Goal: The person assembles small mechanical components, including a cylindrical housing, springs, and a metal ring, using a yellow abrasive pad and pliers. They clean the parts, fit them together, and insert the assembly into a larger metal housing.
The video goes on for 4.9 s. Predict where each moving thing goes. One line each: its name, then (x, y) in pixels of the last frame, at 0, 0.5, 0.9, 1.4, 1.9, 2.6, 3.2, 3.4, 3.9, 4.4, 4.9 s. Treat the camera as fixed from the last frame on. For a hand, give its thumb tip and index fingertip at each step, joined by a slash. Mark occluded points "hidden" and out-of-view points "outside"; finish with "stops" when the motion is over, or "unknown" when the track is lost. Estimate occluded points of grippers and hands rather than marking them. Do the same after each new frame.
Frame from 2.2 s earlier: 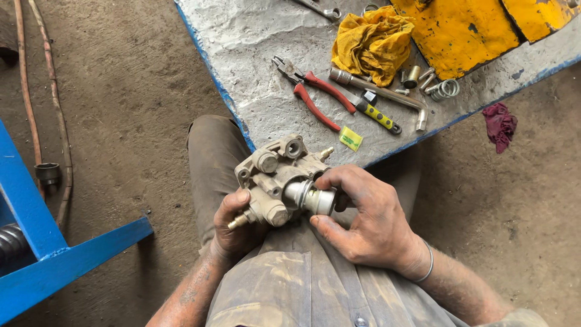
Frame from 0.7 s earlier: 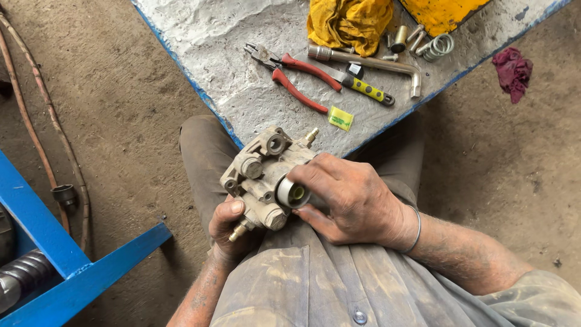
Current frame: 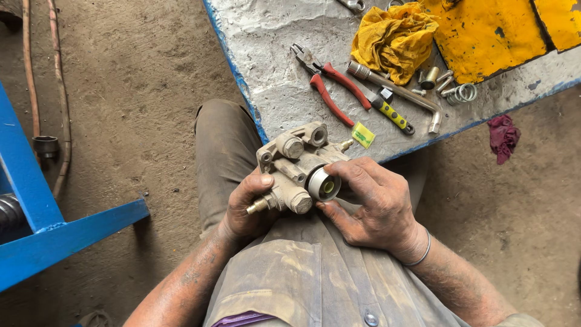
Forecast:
cast metal valve housing: (292, 169) (294, 171) (305, 181) (311, 181) (306, 171) (295, 174) (259, 191) (260, 176) (241, 160) (222, 144) (276, 141)
silver cylindrical piston: (322, 184) (320, 185) (331, 205) (327, 208) hidden hidden hidden hidden hidden hidden hidden
square aluminium cover: hidden hidden hidden hidden hidden hidden hidden hidden outside outside (339, 117)
left hand: (264, 177)/(297, 155) (266, 183)/(297, 159) (273, 190)/(313, 155) (320, 219)/(300, 159) (317, 189)/(294, 140) (278, 171)/(320, 161) (265, 174)/(312, 193) (280, 147)/(327, 162) (306, 83)/(355, 94) (206, 120)/(261, 105) (259, 137)/(273, 127)
right hand: (324, 202)/(329, 168) (321, 201)/(326, 168) (341, 206)/(358, 130) (336, 217)/(358, 155) (336, 194)/(360, 138) (425, 160)/(419, 103) (350, 225)/(353, 156) (365, 244)/(361, 198) outside outside (337, 168)/(331, 153)

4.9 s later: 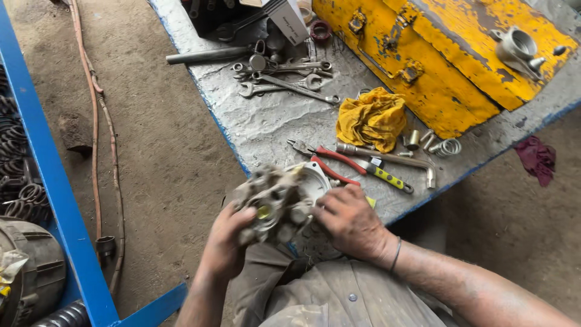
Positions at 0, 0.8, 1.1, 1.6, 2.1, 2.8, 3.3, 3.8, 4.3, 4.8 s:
cast metal valve housing: (271, 207) (308, 191) (300, 190) (291, 188) (289, 198) (286, 193) (308, 184) stops
yellow rag: (371, 119) (371, 119) (371, 119) (371, 119) (371, 119) (371, 119) (371, 119) (371, 63) (322, 65) (251, 59)
left hand: (247, 211)/(263, 197) (280, 199)/(264, 165) (280, 210)/(257, 167) (279, 207)/(264, 169) (277, 209)/(262, 169) (265, 209)/(251, 167) (250, 217)/(237, 173) (221, 203)/(211, 172) (332, 128)/(306, 76) (251, 50)/(260, 50)
right hand: (325, 224)/(316, 211) (344, 210)/(345, 181) (325, 192)/(329, 171) (316, 189)/(318, 169) (310, 195)/(317, 176) (331, 200)/(334, 172) (382, 187)/(389, 170) (390, 69)/(398, 62) (361, 83)/(353, 74) (316, 216)/(312, 171)

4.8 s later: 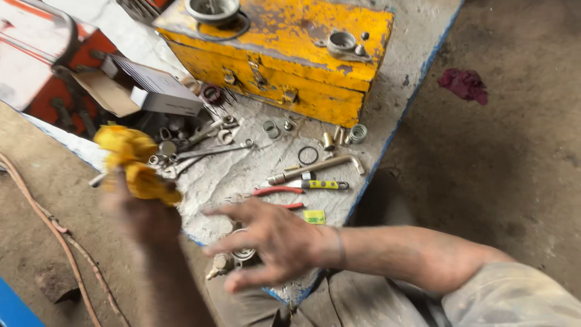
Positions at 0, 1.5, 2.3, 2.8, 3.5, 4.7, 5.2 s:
yellow rag: (136, 163) (206, 175) stops
thin dark ring: (308, 155) (287, 274) (295, 264) (298, 265) (298, 261) (292, 254) hidden
small yellow-green packet: (314, 217) (308, 208) (301, 252) (303, 248) (314, 225) (312, 211) (312, 211)
left hand: (114, 169)/(131, 159) (277, 286)/(281, 287) (288, 277)/(297, 266) (293, 280)/(298, 261) (292, 279)/(298, 262) (283, 266)/(287, 261) (274, 272)/(275, 269)
right hand: (236, 283)/(216, 242) (308, 218)/(306, 201) (294, 259)/(293, 256) (298, 253)/(297, 255) (311, 224)/(309, 226) (292, 255)/(289, 251) (289, 260)/(289, 264)

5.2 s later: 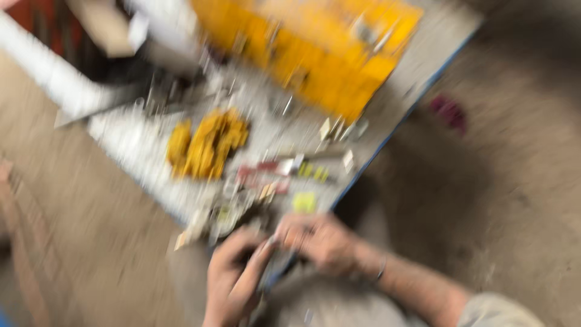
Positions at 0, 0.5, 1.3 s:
left hand: (264, 256)/(265, 254) (273, 251)/(267, 253) (275, 259)/(278, 270)
right hand: (285, 244)/(283, 249) (298, 252)/(296, 254) (290, 260)/(291, 261)

